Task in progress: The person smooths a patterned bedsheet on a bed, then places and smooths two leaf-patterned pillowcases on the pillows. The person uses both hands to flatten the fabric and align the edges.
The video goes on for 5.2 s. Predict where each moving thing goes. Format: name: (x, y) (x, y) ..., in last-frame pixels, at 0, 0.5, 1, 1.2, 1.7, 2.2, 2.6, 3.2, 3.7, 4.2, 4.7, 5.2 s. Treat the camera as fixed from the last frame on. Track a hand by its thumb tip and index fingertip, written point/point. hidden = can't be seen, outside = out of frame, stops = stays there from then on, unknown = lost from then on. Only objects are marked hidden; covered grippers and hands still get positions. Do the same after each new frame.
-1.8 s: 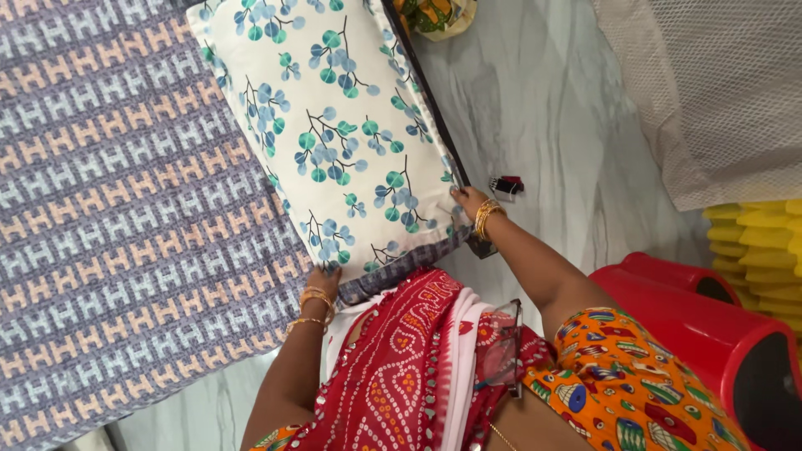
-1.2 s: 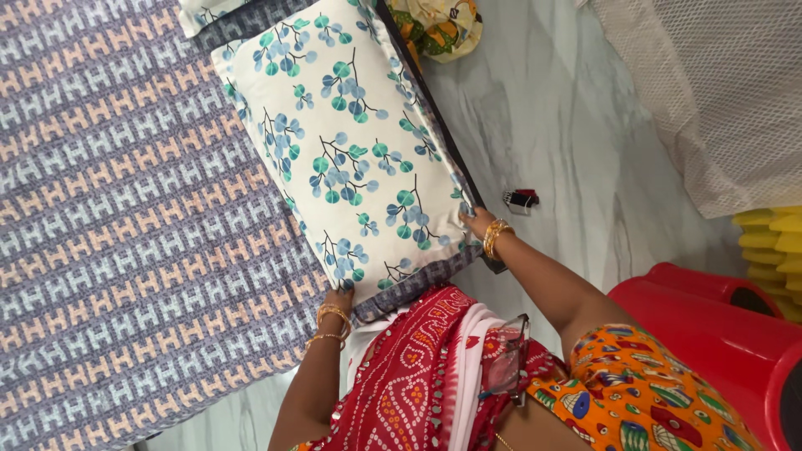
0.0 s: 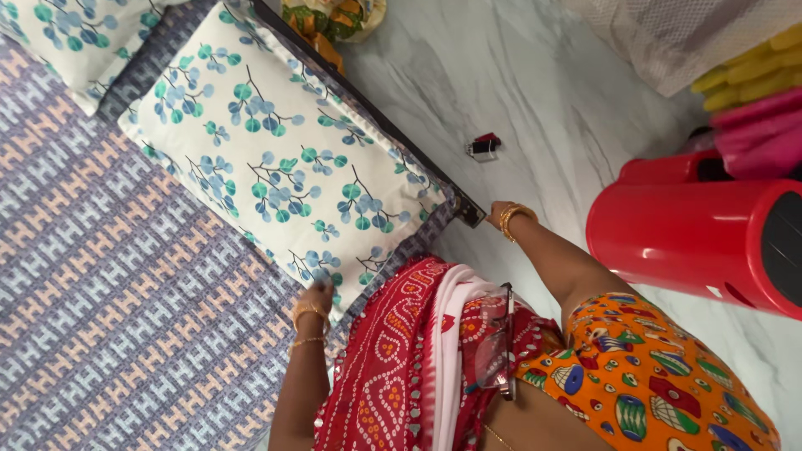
white pillow with blue-green leaf print: (278, 158) (262, 157) (272, 164) stops
left hand: (332, 282)/(327, 286) (303, 211)/(266, 202) (331, 213)/(289, 203) (332, 211)/(290, 202) (339, 219)/(300, 207) (276, 156)/(243, 147) (246, 142)/(195, 124) (233, 140)/(196, 133) (231, 143)/(197, 136) (234, 143)/(203, 140) (316, 197)/(271, 179) (337, 216)/(290, 197)
right hand: (484, 218)/(495, 215) (381, 172)/(386, 150) (347, 196)/(338, 161) (344, 194)/(337, 160) (289, 161)/(292, 121) (299, 160)/(286, 119) (297, 162)/(287, 124) unknown

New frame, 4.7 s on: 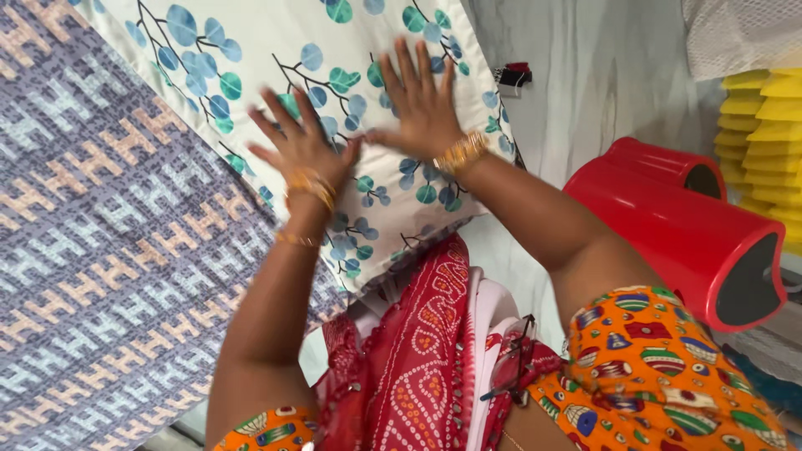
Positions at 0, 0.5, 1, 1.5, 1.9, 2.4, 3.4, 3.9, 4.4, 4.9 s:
left hand: (361, 137)/(293, 87) (374, 164)/(321, 126) (397, 199)/(351, 165) (408, 223)/(372, 192) (437, 217)/(413, 171) (435, 214)/(410, 168) (422, 194)/(375, 143) (418, 190)/(365, 134) stops
right hand: (365, 138)/(387, 56) (379, 171)/(396, 94) (398, 204)/(419, 142) (414, 214)/(426, 165) (441, 173)/(461, 126) (439, 169)/(462, 127) (465, 121)/(488, 94) (475, 128)/(482, 113) (481, 118)/(499, 92) (425, 138)/(453, 90)

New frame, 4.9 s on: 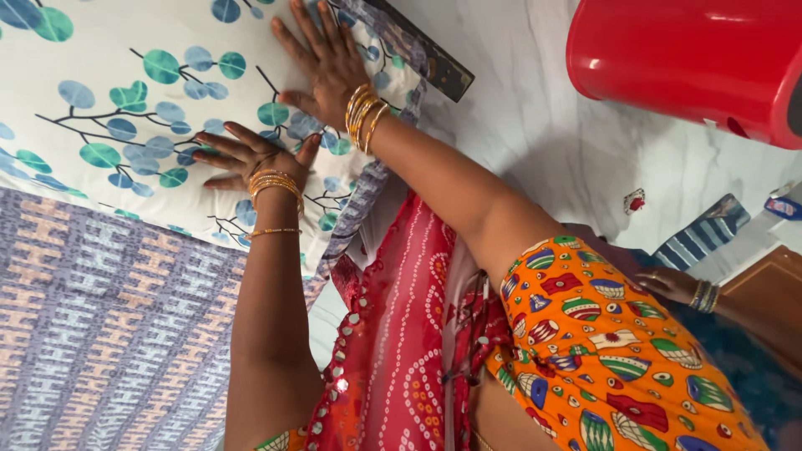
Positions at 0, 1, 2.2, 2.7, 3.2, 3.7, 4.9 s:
left hand: (321, 142)/(219, 118) (324, 143)/(227, 120) (315, 167)/(243, 139) (319, 223)/(258, 212) (329, 228)/(243, 222) (328, 223)/(224, 217) (328, 190)/(253, 174)
right hand: (276, 96)/(279, 19) (297, 100)/(312, 21) (300, 85)/(307, 4) (268, 86)/outside (272, 94)/(272, 13) (271, 85)/outside (292, 93)/(306, 23)

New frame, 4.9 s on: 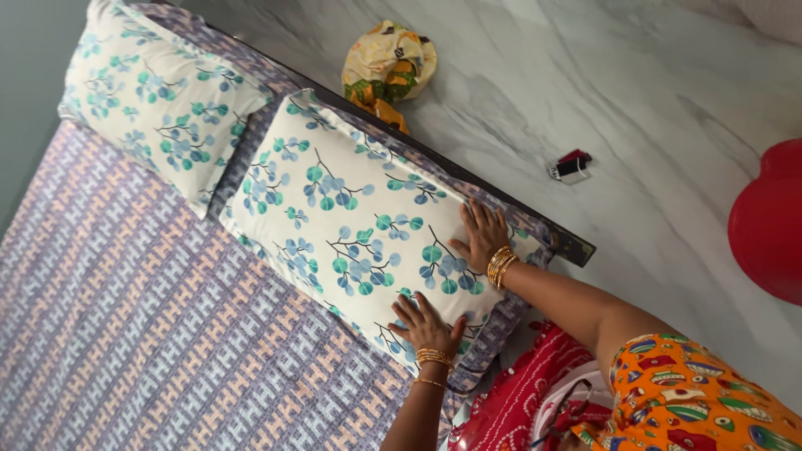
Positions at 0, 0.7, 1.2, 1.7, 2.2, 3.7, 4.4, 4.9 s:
left hand: (466, 314)/(415, 291) (457, 307)/(418, 289) (457, 229)/(423, 204) (514, 268)/(483, 231) (489, 238)/(458, 207) (350, 246)/(319, 264) (361, 250)/(323, 265) (356, 252)/(324, 268)
right hand: (450, 238)/(465, 202) (457, 232)/(465, 201) (452, 235)/(461, 198) (494, 260)/(511, 222) (540, 253)/(542, 238) (449, 234)/(457, 203) (419, 234)/(427, 200) (288, 201)/(277, 169)

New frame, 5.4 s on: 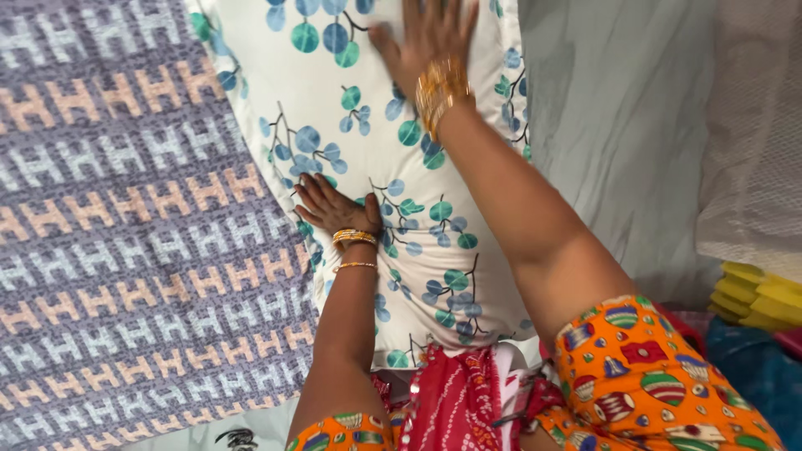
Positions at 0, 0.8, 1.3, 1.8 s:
left hand: (371, 191)/(313, 174) (318, 9)/outside (323, 42)/outside (392, 252)/(326, 194)

